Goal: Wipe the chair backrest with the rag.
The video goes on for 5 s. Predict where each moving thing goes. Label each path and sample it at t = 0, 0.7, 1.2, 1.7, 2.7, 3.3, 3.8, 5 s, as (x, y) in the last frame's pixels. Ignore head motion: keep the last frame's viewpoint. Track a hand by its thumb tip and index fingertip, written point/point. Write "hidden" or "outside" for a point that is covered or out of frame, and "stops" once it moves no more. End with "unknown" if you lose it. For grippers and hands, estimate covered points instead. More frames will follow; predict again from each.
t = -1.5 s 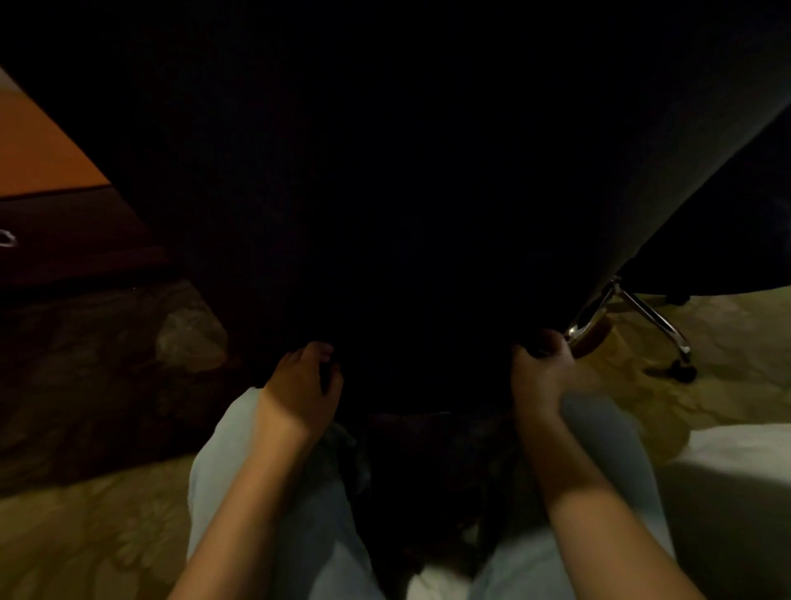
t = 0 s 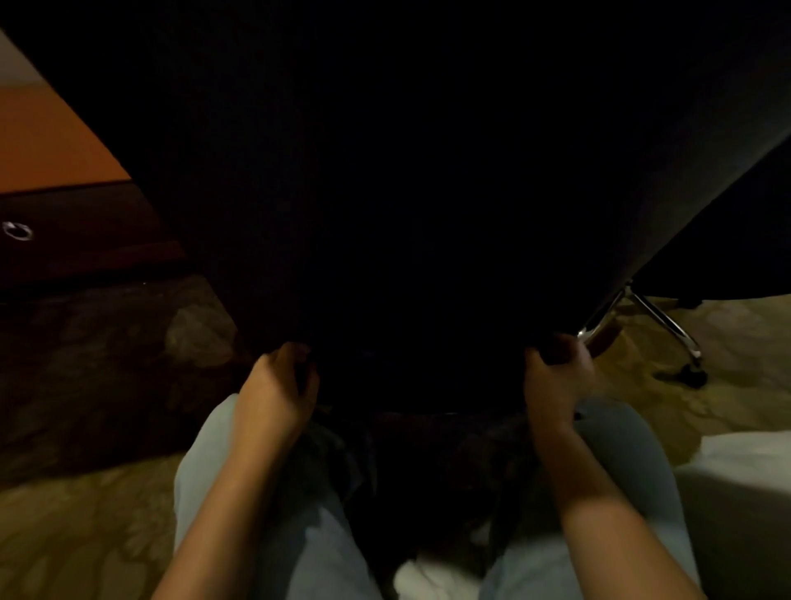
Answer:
black high-backed chair: (423, 204) (414, 210) (413, 211) (412, 209) (444, 211) (453, 209) stops
small dark rag: (552, 350) (473, 349) (534, 343) (510, 348) (519, 346) (431, 360) (490, 340) (389, 370)
left hand: (310, 372)/(303, 353) (266, 348)/(235, 318) (260, 324)/(225, 305) (259, 317)/(228, 305) (335, 355)/(305, 343) (340, 354)/(311, 350) (337, 355)/(312, 361) (328, 338)/(315, 356)
right hand: (530, 344)/(544, 335) (456, 349)/(465, 335) (512, 337)/(530, 325) (487, 345)/(501, 329) (498, 345)/(507, 328) (411, 363)/(416, 347) (473, 336)/(480, 318) (371, 374)/(370, 355)

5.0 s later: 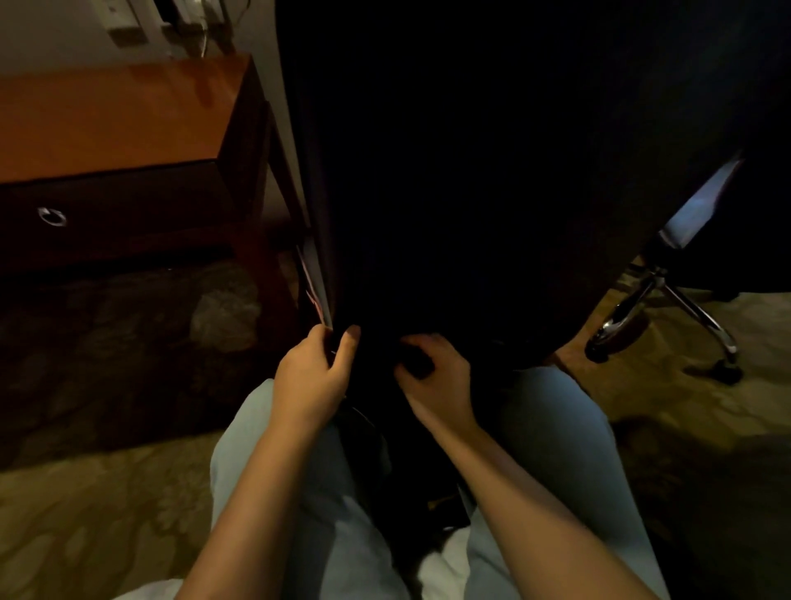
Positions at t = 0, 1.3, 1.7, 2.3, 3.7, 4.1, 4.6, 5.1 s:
small dark rag: (415, 360) (450, 282) (414, 382) (393, 325) (386, 357) (363, 361) (438, 353) (397, 367)
left hand: (355, 326)/(341, 344) (348, 327)/(342, 344) (345, 330)/(341, 346) (345, 324)/(345, 337) (320, 315)/(337, 346) (313, 316)/(336, 348) (326, 325)/(329, 347) (358, 337)/(361, 343)
right hand: (397, 363)/(396, 344) (440, 261)/(445, 234) (410, 388)/(400, 369) (386, 311)/(380, 285) (380, 349)/(371, 324) (358, 362)/(346, 338) (430, 351)/(427, 329) (386, 365)/(386, 347)

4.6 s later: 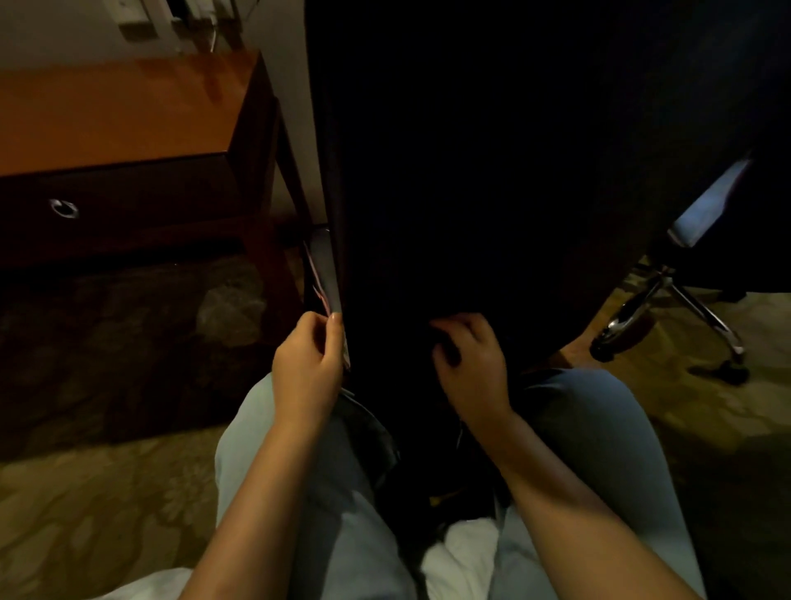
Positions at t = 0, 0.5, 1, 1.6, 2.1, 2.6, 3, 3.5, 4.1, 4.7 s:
black high-backed chair: (502, 194) (498, 194) (495, 191) (478, 195) (457, 200) (449, 201) (445, 201) (445, 202) (448, 202) (456, 199)
small dark rag: (446, 346) (406, 360) (512, 332) (403, 363) (522, 329) (428, 348) (570, 338) (478, 345) (501, 344) (625, 347)
left hand: (336, 316)/(339, 338) (368, 328)/(371, 335) (362, 333)/(366, 327) (342, 327)/(345, 325) (321, 330)/(299, 304) (357, 334)/(340, 304) (375, 340)/(354, 302) (393, 353)/(376, 312) (437, 362)/(425, 323) (428, 358)/(417, 320)
right hand: (439, 344)/(436, 322) (394, 358)/(395, 340) (498, 328)/(508, 309) (396, 367)/(392, 348) (511, 323)/(525, 308) (422, 355)/(421, 333) (553, 328)/(574, 319) (466, 346)/(472, 328) (485, 343)/(497, 330) (610, 336)/(630, 331)

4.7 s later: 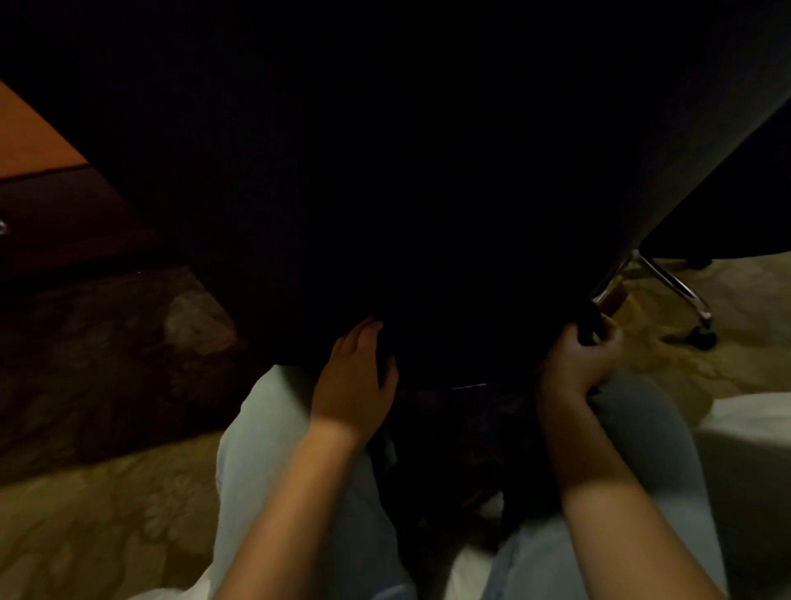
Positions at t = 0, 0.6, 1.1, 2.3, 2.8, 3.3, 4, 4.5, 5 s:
small dark rag: (590, 327) (509, 328) (521, 325) (543, 342) (532, 339) (556, 340) (497, 346) (539, 336) (521, 339)
left hand: (391, 356)/(378, 317) (393, 361)/(382, 323) (406, 359)/(395, 321) (420, 371)/(412, 336) (406, 373)/(397, 338) (387, 371)/(375, 340) (313, 369)/(296, 332) (263, 334)/(232, 309) (242, 303)/(215, 290)
right hand: (575, 317)/(593, 310) (489, 327)/(499, 311) (500, 318)/(513, 308) (522, 343)/(535, 333) (516, 338)/(527, 328) (535, 340)/(546, 330) (477, 350)/(484, 343) (520, 332)/(533, 322) (500, 338)/(510, 330)

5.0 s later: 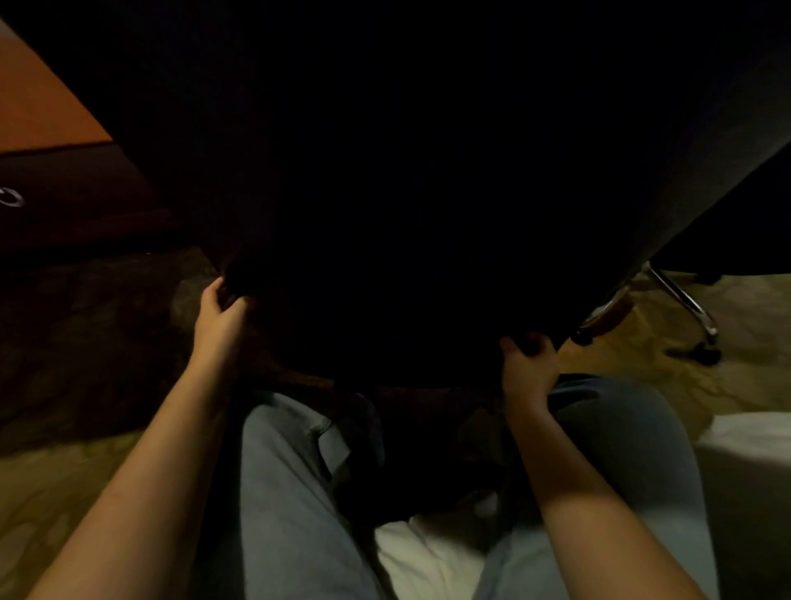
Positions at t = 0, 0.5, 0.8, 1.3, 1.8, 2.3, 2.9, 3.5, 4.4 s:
black high-backed chair: (417, 186) (419, 186) (429, 189) (450, 190) (456, 189) (460, 188) (460, 189) (467, 190) (499, 192)
small dark rag: (526, 343) (510, 332) (448, 346) (495, 331) (449, 346) (450, 340) (507, 335) (414, 357) (454, 355)
left hand: (251, 290)/(225, 275) (281, 310)/(248, 295) (303, 320)/(269, 314) (342, 330)/(308, 309) (347, 331)/(314, 308) (345, 330)/(312, 314) (323, 329)/(310, 336) (320, 323)/(315, 335) (376, 335)/(361, 346)
right hand: (506, 340)/(516, 333) (493, 329)/(505, 319) (430, 350)/(440, 338) (478, 330)/(486, 317) (432, 349)/(436, 334) (433, 341)/(439, 332) (487, 332)/(497, 321) (396, 364)/(400, 349) (434, 356)/(440, 342)

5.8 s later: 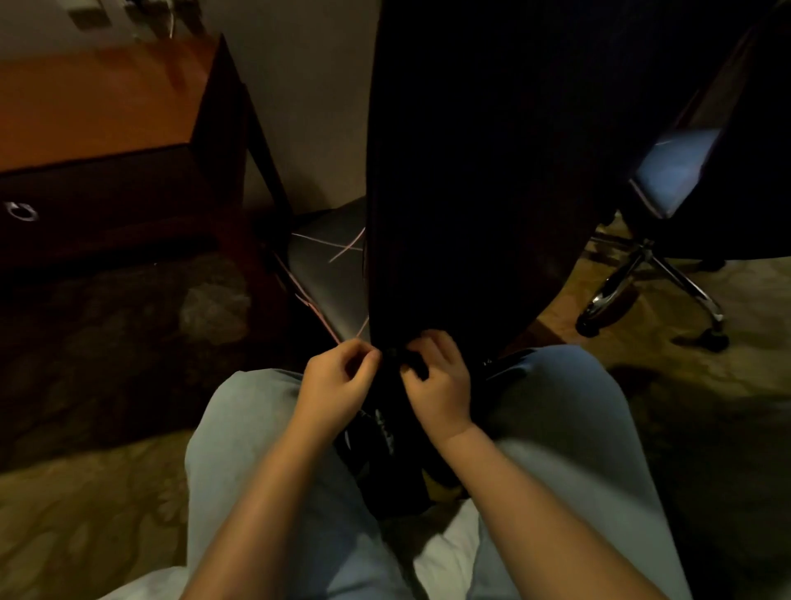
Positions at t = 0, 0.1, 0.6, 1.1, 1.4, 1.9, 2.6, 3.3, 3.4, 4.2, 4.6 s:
black high-backed chair: (501, 183) (496, 182) (474, 187) (470, 197) (469, 196) (470, 190) (449, 191) (431, 197) (429, 198) (427, 201) (425, 203)
small dark rag: (415, 362) (405, 370) (467, 346) (389, 386) (453, 361) (397, 374) (458, 337) (515, 337) (510, 331) (549, 330) (492, 346)
left hand: (377, 351)/(380, 360) (374, 352)/(378, 361) (353, 357)/(363, 347) (352, 358)/(358, 351) (353, 358)/(358, 352) (356, 363)/(357, 354) (336, 360)/(321, 340) (356, 368)/(333, 324) (365, 370)/(336, 329) (395, 371)/(369, 326) (388, 372)/(365, 328)
right hand: (410, 359)/(408, 345) (401, 370)/(394, 354) (460, 346)/(463, 331) (383, 394)/(378, 376) (442, 367)/(443, 350) (387, 380)/(387, 363) (445, 334)/(453, 320) (499, 332)/(509, 319) (494, 325)/(504, 312) (534, 327)/(547, 312) (479, 351)/(483, 339)

